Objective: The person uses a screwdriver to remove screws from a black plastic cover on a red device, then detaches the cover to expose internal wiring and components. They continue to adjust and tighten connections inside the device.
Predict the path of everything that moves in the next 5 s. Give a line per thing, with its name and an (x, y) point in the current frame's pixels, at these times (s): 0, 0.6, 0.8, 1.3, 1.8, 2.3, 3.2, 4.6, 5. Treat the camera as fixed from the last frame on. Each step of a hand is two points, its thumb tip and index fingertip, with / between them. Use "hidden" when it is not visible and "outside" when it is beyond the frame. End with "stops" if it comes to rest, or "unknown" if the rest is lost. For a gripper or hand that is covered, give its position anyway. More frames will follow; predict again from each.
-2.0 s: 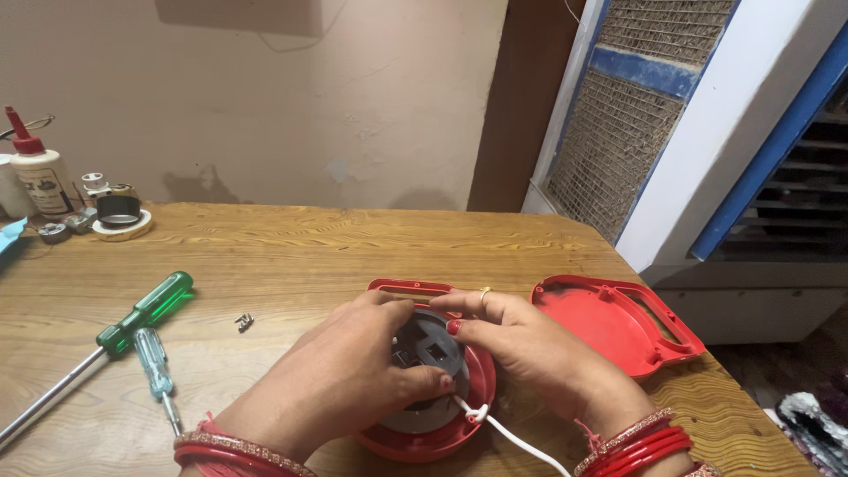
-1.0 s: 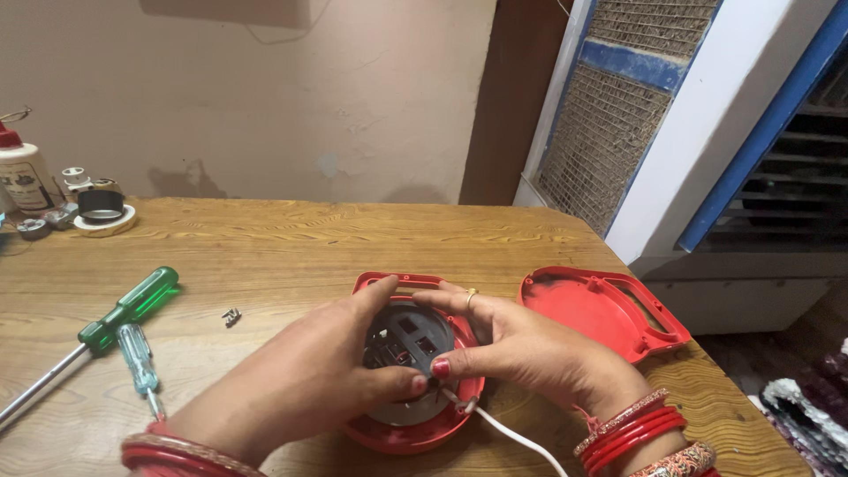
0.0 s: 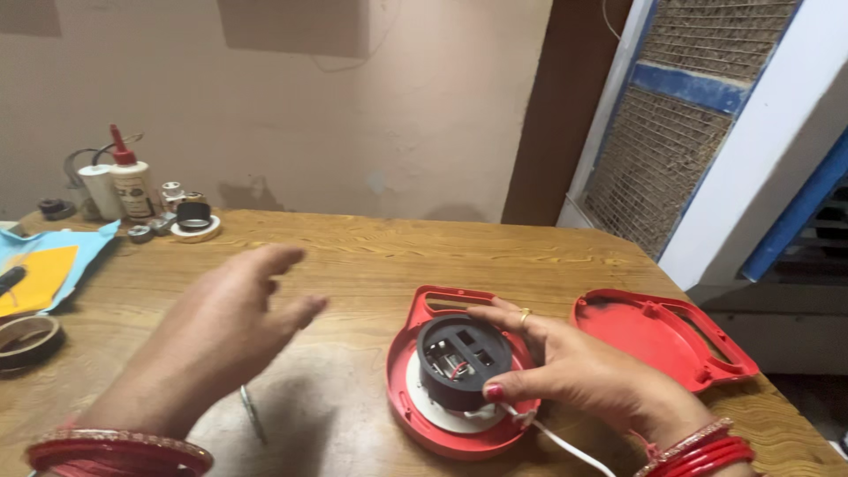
small clear blue tester screwdriver: (245, 395) (237, 377) (227, 375) (302, 298) (334, 327) (338, 337) (335, 339) (342, 329) (337, 328)
left hand: (322, 300)/(290, 251) (251, 336)/(203, 319) (239, 339)/(201, 315) (300, 251)/(290, 256) (337, 291)/(319, 304) (326, 301)/(316, 326) (322, 299)/(312, 327) (325, 291)/(311, 310) (319, 292)/(313, 321)
right hand: (495, 395)/(462, 316) (497, 385)/(475, 313) (494, 386)/(476, 314) (493, 384)/(470, 315) (493, 384)/(467, 316) (494, 384)/(468, 317) (498, 385)/(475, 315) (499, 389)/(471, 314) (498, 385)/(480, 316)

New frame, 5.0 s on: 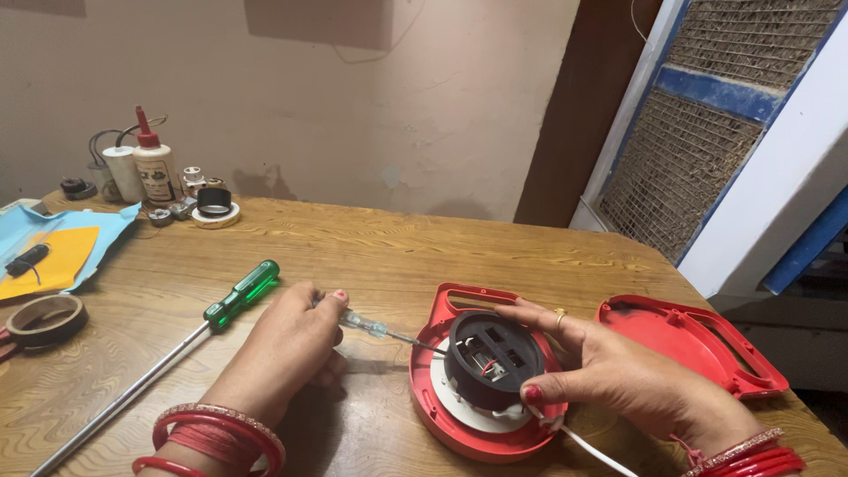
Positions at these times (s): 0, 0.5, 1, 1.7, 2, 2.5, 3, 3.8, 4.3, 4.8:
small clear blue tester screwdriver: (374, 327) (366, 314) (388, 375) (392, 420) (393, 422) (391, 415) (386, 403) (354, 255) (521, 320) (614, 329)
left hand: (346, 289)/(338, 318) (360, 284)/(330, 302) (374, 382)/(333, 379) (352, 464)/(318, 443) (342, 469)/(330, 450) (345, 463)/(338, 428) (344, 444)/(323, 417) (339, 247)/(321, 253) (558, 340)/(527, 309) (523, 333)/(479, 269)
right hand: (525, 392)/(504, 321) (518, 398)/(491, 316) (518, 393)/(495, 318) (521, 386)/(502, 316) (526, 387)/(505, 316) (527, 389)/(503, 317) (525, 389)/(501, 315) (533, 327)/(526, 284) (537, 282)/(514, 300) (626, 332)/(611, 331)

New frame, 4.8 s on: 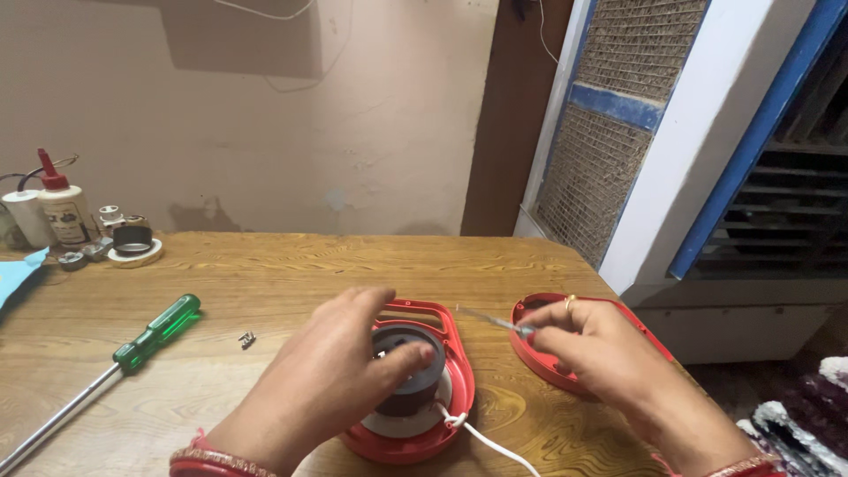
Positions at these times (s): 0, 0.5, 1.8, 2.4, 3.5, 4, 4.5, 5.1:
small clear blue tester screwdriver: (522, 330) (502, 372) (481, 376) (477, 372) (481, 372) (489, 370) (484, 372) (482, 373)
left hand: (428, 344)/(388, 286) (424, 402)/(393, 344) (420, 409)/(405, 333) (417, 407)/(408, 331) (415, 409)/(410, 336) (419, 411)/(413, 338) stops
right hand: (531, 332)/(522, 332) (509, 371)/(509, 358) (491, 369)/(506, 364) (471, 350)/(503, 367) (472, 350)/(503, 360) (482, 350)/(513, 359) (481, 353)/(504, 349) (478, 350)/(503, 350)

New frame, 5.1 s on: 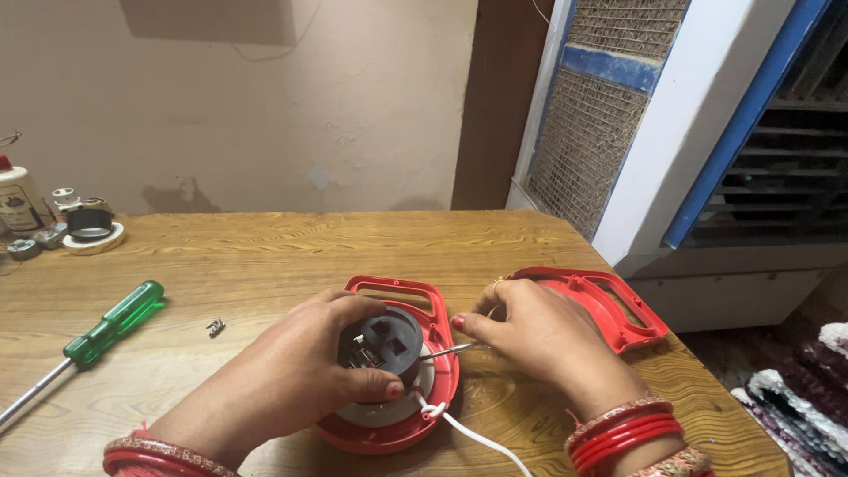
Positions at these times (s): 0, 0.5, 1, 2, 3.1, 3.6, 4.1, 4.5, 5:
small clear blue tester screwdriver: (466, 347) (468, 344) (468, 344) (459, 340) (451, 276) (329, 258) (276, 263) (296, 321) (285, 346)
left hand: (395, 394)/(387, 316) (396, 394)/(385, 319) (397, 391)/(386, 314) (393, 392)/(384, 318) (394, 322)/(374, 283) (342, 261)/(362, 275) (269, 277)/(290, 294) (320, 332)/(301, 318) (299, 365)/(281, 342)
right hand: (461, 324)/(488, 324) (470, 332)/(489, 336) (467, 327)/(487, 346) (460, 326)/(488, 341) (465, 279)/(453, 280) (361, 285)/(342, 264) (450, 333)/(461, 323) (422, 343)/(436, 324) (441, 315)/(442, 285)

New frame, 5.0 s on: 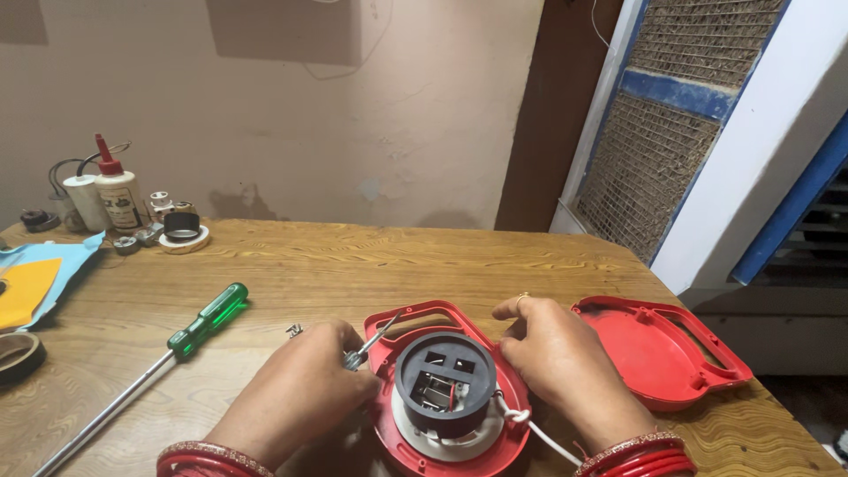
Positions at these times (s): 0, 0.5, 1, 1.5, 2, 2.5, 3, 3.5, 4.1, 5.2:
small clear blue tester screwdriver: (356, 356) (334, 328) (318, 357) (333, 389) (344, 395) (348, 394) (341, 380) (307, 345) (310, 361) (292, 374)
left hand: (370, 376)/(351, 352) (331, 339)/(324, 335) (309, 373)/(312, 354) (323, 395)/(329, 383) (325, 395)/(335, 390) (347, 396)/(347, 390) (344, 382)/(345, 380) (286, 352)/(302, 340) (294, 370)/(302, 356) (471, 415)/(428, 349)
right hand: (504, 340)/(504, 309) (412, 380)/(442, 323) (417, 417)/(428, 334) (423, 413)/(440, 342) (422, 425)/(434, 334) (425, 426)/(432, 335) (428, 406)/(429, 341) (426, 423)/(430, 337) (427, 415)/(436, 335) (491, 455)/(480, 322)

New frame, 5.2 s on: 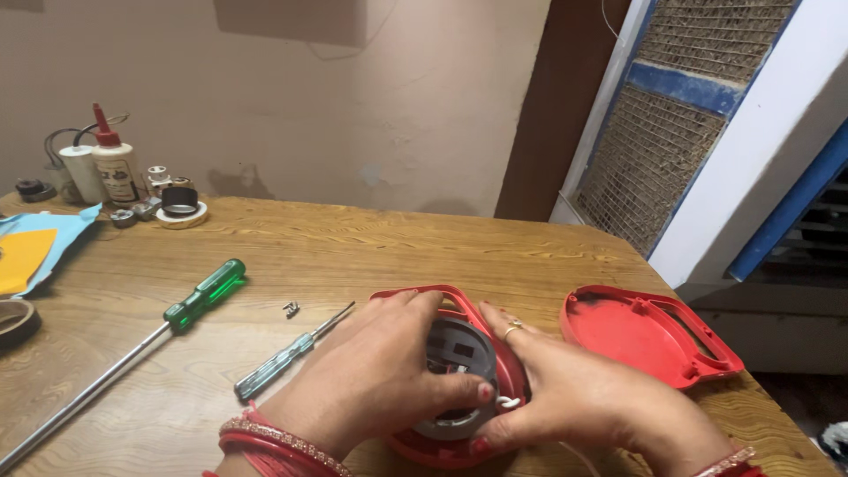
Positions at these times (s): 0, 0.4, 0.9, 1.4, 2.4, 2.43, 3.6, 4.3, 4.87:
small clear blue tester screwdriver: (294, 351) (294, 351) (294, 351) (294, 351) (294, 351) (294, 351) hidden (319, 329) (331, 337)
round black plastic cover: (457, 360) (466, 369) (462, 353) (390, 270) (235, 316) (234, 317) (208, 318) stops
left hand: (476, 398)/(432, 333) (481, 412)/(448, 336) (477, 395)/(447, 311) (418, 306)/(362, 219) (275, 331)/(211, 281) (276, 333)/(213, 282) (371, 305)/(349, 260) (308, 336)/(302, 324) (298, 341)/(304, 339)
right hand: (493, 439)/(484, 308) (483, 458)/(450, 340) (476, 456)/(448, 354) (478, 414)/(467, 319) (434, 350)/(444, 300) (433, 349)/(440, 301) (453, 345)/(468, 319) (463, 337)/(474, 313) (465, 341)/(482, 311)

